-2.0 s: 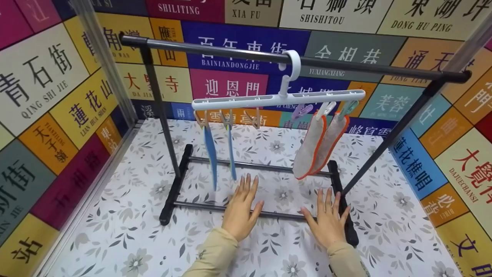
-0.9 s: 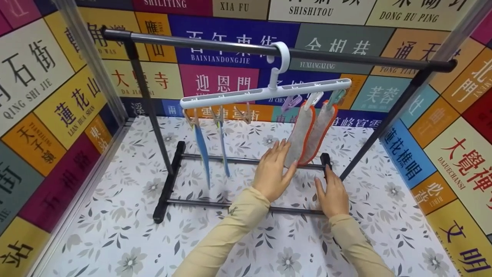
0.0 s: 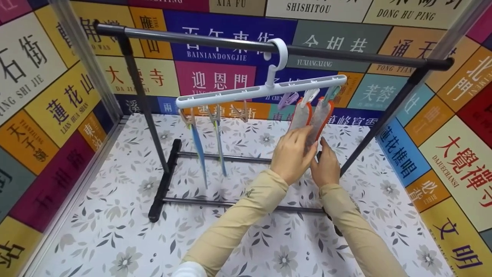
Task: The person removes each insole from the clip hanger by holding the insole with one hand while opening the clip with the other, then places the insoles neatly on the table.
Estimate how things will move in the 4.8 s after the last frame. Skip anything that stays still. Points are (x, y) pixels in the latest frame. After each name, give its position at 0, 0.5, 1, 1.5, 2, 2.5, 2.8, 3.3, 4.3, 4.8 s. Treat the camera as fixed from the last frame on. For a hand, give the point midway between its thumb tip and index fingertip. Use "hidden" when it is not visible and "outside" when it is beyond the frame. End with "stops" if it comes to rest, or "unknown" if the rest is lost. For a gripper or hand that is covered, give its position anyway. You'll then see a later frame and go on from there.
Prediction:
orange and gray insole: (318, 125) (321, 119) (325, 123) (329, 132) (333, 139) (327, 171) (320, 179) (322, 179) (353, 196) (360, 201)
white clip hanger: (268, 90) (268, 90) (268, 90) (267, 90) (266, 88) (266, 89) (266, 90) (266, 90) (280, 90) (280, 90)
left hand: (319, 131) (324, 123) (331, 120) (336, 121) (343, 123) (346, 124) (344, 124) (343, 124) (342, 122) (340, 138)
right hand: (320, 141) (319, 135) (318, 149) (318, 161) (319, 167) (318, 170) (320, 171) (322, 182) (353, 201) (363, 202)

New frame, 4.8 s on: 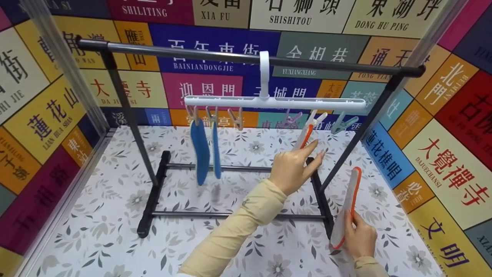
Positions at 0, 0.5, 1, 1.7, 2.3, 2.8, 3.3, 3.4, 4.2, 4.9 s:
orange and gray insole: (347, 206) (351, 205) (351, 198) (335, 188) (330, 187) (329, 188) (330, 190) (330, 190) (336, 200) (336, 200)
orange and gray insole: (304, 139) (304, 139) (304, 139) (304, 139) (304, 139) (304, 139) (304, 139) (304, 139) (304, 139) (294, 137)
left hand: (325, 145) (292, 156) (271, 171) (255, 180) (252, 184) (251, 184) (260, 176) (261, 174) (272, 157) (277, 146)
right hand: (351, 206) (357, 201) (358, 193) (344, 192) (337, 192) (336, 191) (335, 189) (333, 190) (301, 168) (294, 157)

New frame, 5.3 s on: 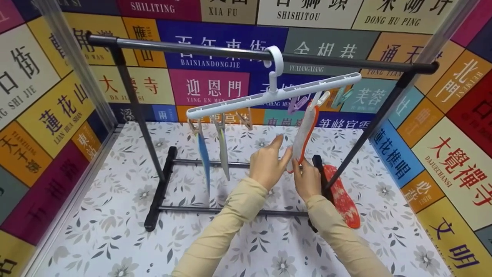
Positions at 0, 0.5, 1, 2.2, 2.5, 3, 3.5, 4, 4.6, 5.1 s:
orange and gray insole: (304, 136) (309, 142) (309, 152) (302, 177) (303, 177) (311, 187) (314, 190) (315, 191) (313, 198) (335, 204)
left hand: (291, 137) (304, 130) (317, 122) (327, 121) (324, 121) (325, 118) (305, 127) (291, 146) (282, 165) (274, 173)
right hand: (298, 160) (298, 164) (300, 171) (302, 180) (302, 191) (309, 209) (313, 213) (317, 213) (325, 215) (351, 224)

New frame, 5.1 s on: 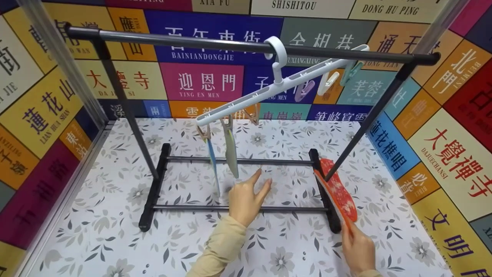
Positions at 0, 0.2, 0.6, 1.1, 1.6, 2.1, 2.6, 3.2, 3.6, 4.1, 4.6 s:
orange and gray insole: (333, 200) (347, 203) (357, 204) (349, 188) (337, 182) (337, 182) (335, 183) (336, 182) (340, 192) stops
left hand: (271, 170) (269, 171) (264, 176) (259, 181) (255, 181) (255, 181) (254, 181) (248, 180) (239, 180) (228, 175) (220, 164)
right hand: (349, 218) (362, 222) (372, 219) (359, 189) (348, 183) (348, 187) (342, 191) (336, 189) (311, 185) (279, 181) (252, 176)

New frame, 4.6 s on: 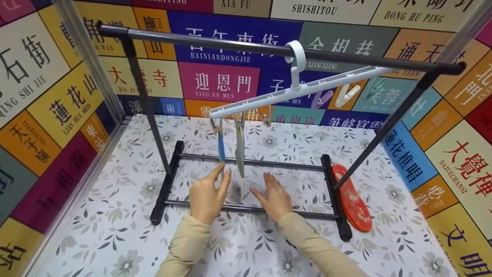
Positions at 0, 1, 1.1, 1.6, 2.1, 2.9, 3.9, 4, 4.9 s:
blue and green insole: (240, 150) (244, 150) (244, 150) (248, 156) (251, 161) (251, 168) (282, 183) (283, 183) (291, 188)
left hand: (233, 163) (242, 140) (243, 137) (249, 125) (252, 121) (252, 125) (248, 124) (247, 124) (245, 141)
right hand: (263, 177) (251, 161) (252, 162) (257, 166) (260, 171) (263, 179) (292, 212) (294, 208) (311, 204)

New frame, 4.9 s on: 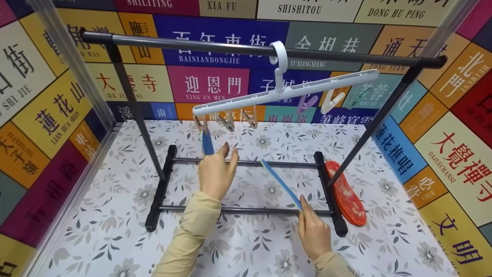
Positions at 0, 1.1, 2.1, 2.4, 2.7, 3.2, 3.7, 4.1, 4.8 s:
blue and green insole: (283, 186) (319, 197) (378, 219) (378, 209) (373, 201) (362, 192) (358, 184) (358, 183) (362, 188)
left hand: (237, 142) (245, 178) (251, 184) (252, 187) (250, 191) (246, 191) (243, 191) stops
right hand: (306, 202) (341, 213) (398, 231) (400, 223) (392, 211) (378, 201) (368, 192) stops

